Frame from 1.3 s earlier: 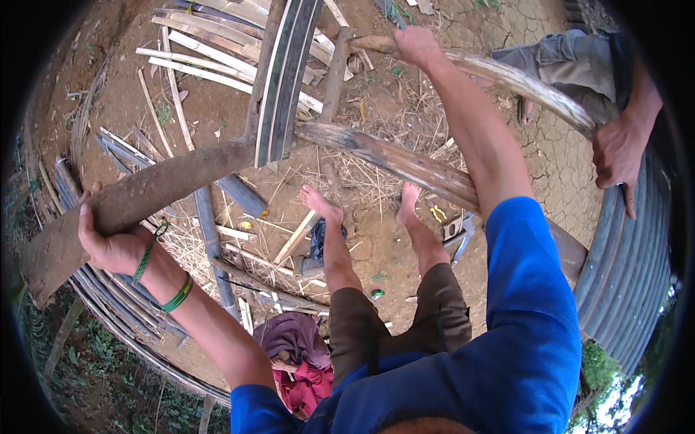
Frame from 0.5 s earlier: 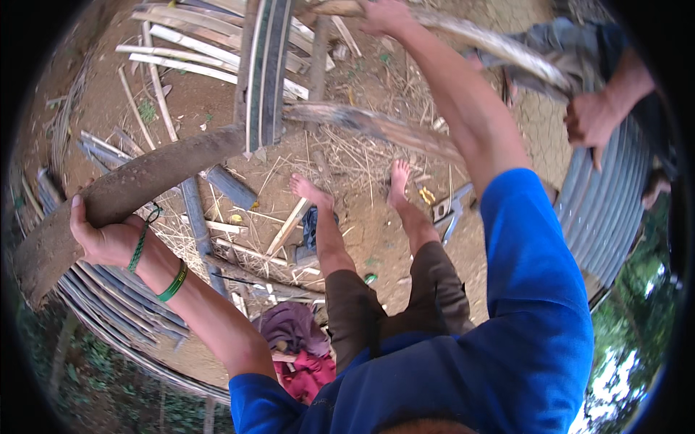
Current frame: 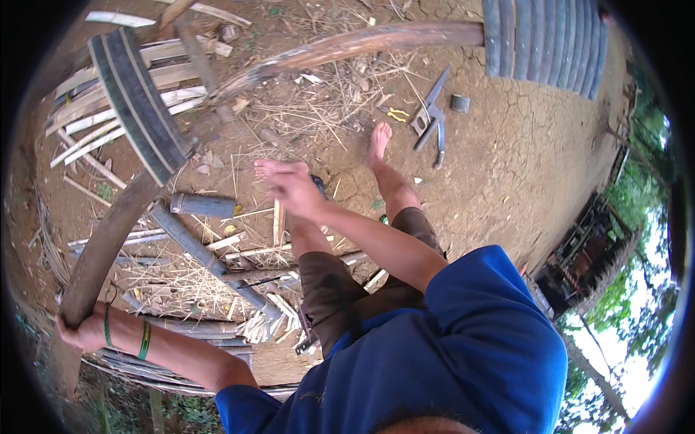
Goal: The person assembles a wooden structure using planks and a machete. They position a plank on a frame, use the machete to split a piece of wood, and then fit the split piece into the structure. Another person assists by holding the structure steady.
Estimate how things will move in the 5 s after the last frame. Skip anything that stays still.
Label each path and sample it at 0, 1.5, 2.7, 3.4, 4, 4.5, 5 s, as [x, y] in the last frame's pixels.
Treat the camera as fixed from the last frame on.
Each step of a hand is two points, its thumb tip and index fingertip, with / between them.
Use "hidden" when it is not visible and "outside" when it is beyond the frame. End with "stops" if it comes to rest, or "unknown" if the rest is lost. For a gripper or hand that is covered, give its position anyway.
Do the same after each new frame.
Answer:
log frame with narrow bamboo slat panel: [136, 106] [142, 119] [66, 176] [71, 159] [80, 132] [96, 112] [130, 103]
hatchet with dark handle: [429, 129] [419, 138] outside outside outside [224, 8] [365, 72]
left hand: [59, 317]/[60, 316] [57, 330]/[60, 335] [92, 320]/[90, 324] [86, 320]/[83, 320] [84, 320]/[82, 321] [82, 318]/[84, 322] [75, 333]/[76, 323]
right hand: [270, 189]/[269, 181] [429, 160]/[433, 165] [132, 6]/[141, 1] [158, 8]/[168, 7] outside [217, 18]/[231, 27] [373, 87]/[380, 94]

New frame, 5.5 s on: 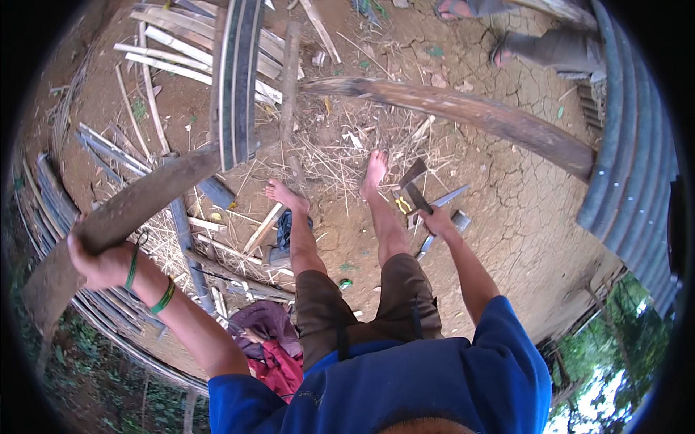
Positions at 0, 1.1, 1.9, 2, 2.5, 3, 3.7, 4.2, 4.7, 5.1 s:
log frame with narrow bamboo slat panel: [239, 81] [132, 125] [153, 111] [153, 115] [130, 115] [158, 78] [165, 69] [185, 64] [180, 75] [177, 84]
hatchet with dark handle: [417, 193] [337, 149] [324, 154] [323, 154] [277, 26] outside [283, 6] [276, 11] [270, 31] [299, 160]
left hand: [70, 237]/[73, 225] [78, 206]/[71, 216] [74, 199]/[65, 209] [74, 201]/[66, 209] [77, 206]/[69, 212] [84, 219]/[80, 218] [81, 212]/[79, 213] [83, 217]/[80, 218] [76, 211]/[75, 210] [70, 193]/[68, 196]
right hand: [420, 211]/[424, 216] [337, 208]/[345, 197] [322, 202]/[329, 200] [322, 201]/[329, 197] [286, 44]/[304, 62] outside [287, 25]/[302, 26] [274, 33]/[292, 30] [273, 61]/[286, 60] [314, 196]/[322, 179]

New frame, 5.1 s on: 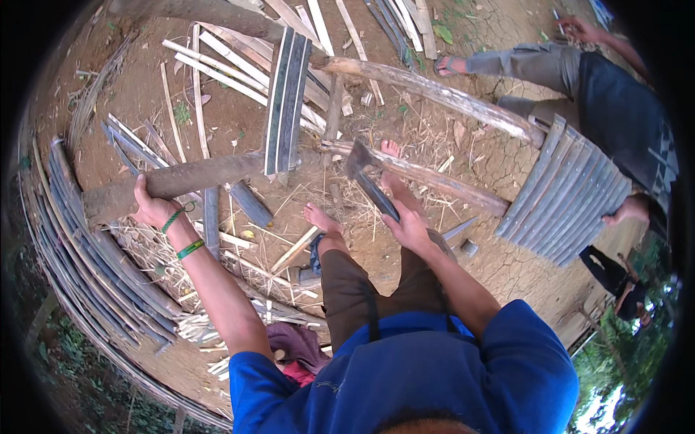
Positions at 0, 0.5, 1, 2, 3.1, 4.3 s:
log frame with narrow bamboo slat panel: [286, 101] [259, 111] [226, 124] [264, 113] [262, 123] [261, 110]
two-pole frame with wide bamboo slat panel: [565, 193] [565, 193] [565, 193] [478, 158] [426, 148] [428, 148]
hatchet with dark handle: [371, 187] [403, 210] [415, 189] [392, 192] stops
left hand: [141, 175]/[131, 180] [117, 164]/[121, 163] [119, 161]/[121, 159] [193, 168]/[194, 167] [290, 157]/[285, 156] [271, 158]/[249, 161]
right hand: [387, 216]/[391, 203] [404, 228]/[411, 225] [403, 200]/[418, 191] [351, 158]/[355, 153] [324, 102]/[336, 97] [351, 129]/[359, 109]

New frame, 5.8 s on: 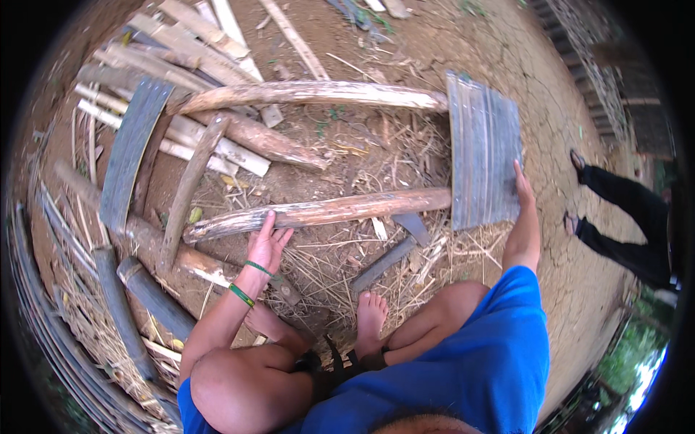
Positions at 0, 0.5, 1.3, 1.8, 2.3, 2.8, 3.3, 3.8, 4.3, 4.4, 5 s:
two-pole frame with wide bamboo slat panel: [482, 152] [500, 175] [593, 268] hidden hidden hidden hidden hidden hidden hidden hidden
left hand: [272, 212]/[276, 210] [251, 240]/[262, 236] [159, 240]/[175, 235] [145, 251]/[161, 254] [149, 262]/[164, 264] [145, 275]/[158, 273] [145, 262]/[152, 264] [130, 273]/[153, 271] [144, 284]/[165, 283] [149, 281]/[170, 280] unknown
right hand: [517, 161]/[521, 173] [552, 194]/[543, 207] unknown

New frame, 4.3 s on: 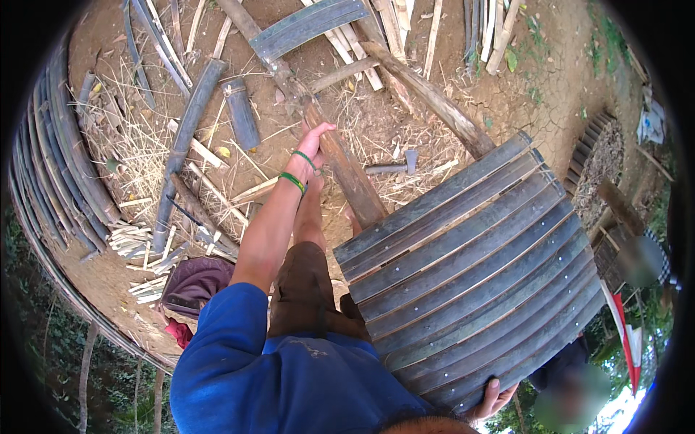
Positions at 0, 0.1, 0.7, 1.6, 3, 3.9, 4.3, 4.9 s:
two-pole frame with wide bamboo slat panel: [472, 271] [474, 277] [479, 309] [463, 293] [432, 310] [429, 301] stops
left hand: [332, 123]/[335, 126] [334, 122]/[336, 126] [285, 207]/[301, 198] [385, 348]/[379, 321] [335, 369]/[334, 336] [353, 367]/[343, 328] [354, 371]/[345, 331] [347, 370]/[340, 330]
right hand: [496, 384]/[511, 365] [496, 383]/[508, 365] [492, 375]/[505, 356] [534, 291]/[516, 277] [504, 302]/[480, 301] [506, 291]/[482, 291] [508, 293]/[486, 292] [501, 295]/[478, 296]

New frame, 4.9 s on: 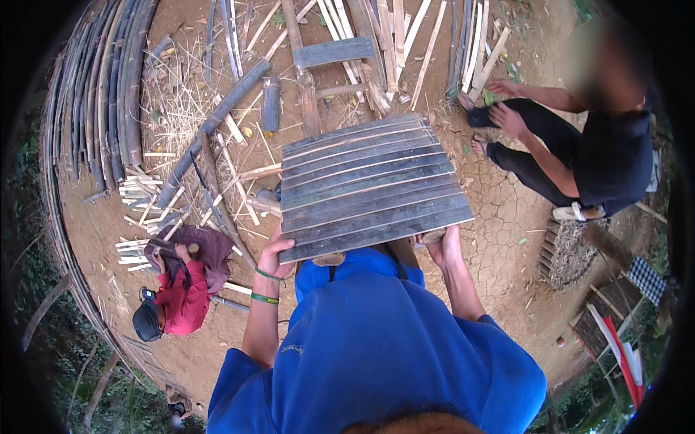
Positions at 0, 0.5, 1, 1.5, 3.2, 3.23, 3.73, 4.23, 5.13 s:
two-pole frame with wide bamboo slat panel: [371, 184] [372, 188] [373, 189] [379, 187] [386, 159] [386, 159] [390, 150] [365, 146] [361, 138]
left hand: [292, 244]/[297, 210] [292, 226]/[299, 211] [297, 225]/[307, 216] [311, 228]/[320, 216] [321, 202]/[326, 189] [320, 203]/[326, 189] [319, 196]/[324, 181] [289, 190]/[301, 182] [288, 185]/[291, 169]
right hand: [450, 209]/[428, 211] [446, 210]/[422, 213] [445, 211]/[423, 214] [452, 210]/[433, 212] [467, 172]/[447, 176] [468, 171]/[448, 176] [471, 157]/[449, 164] [435, 155]/[417, 161] [427, 137]/[407, 150]

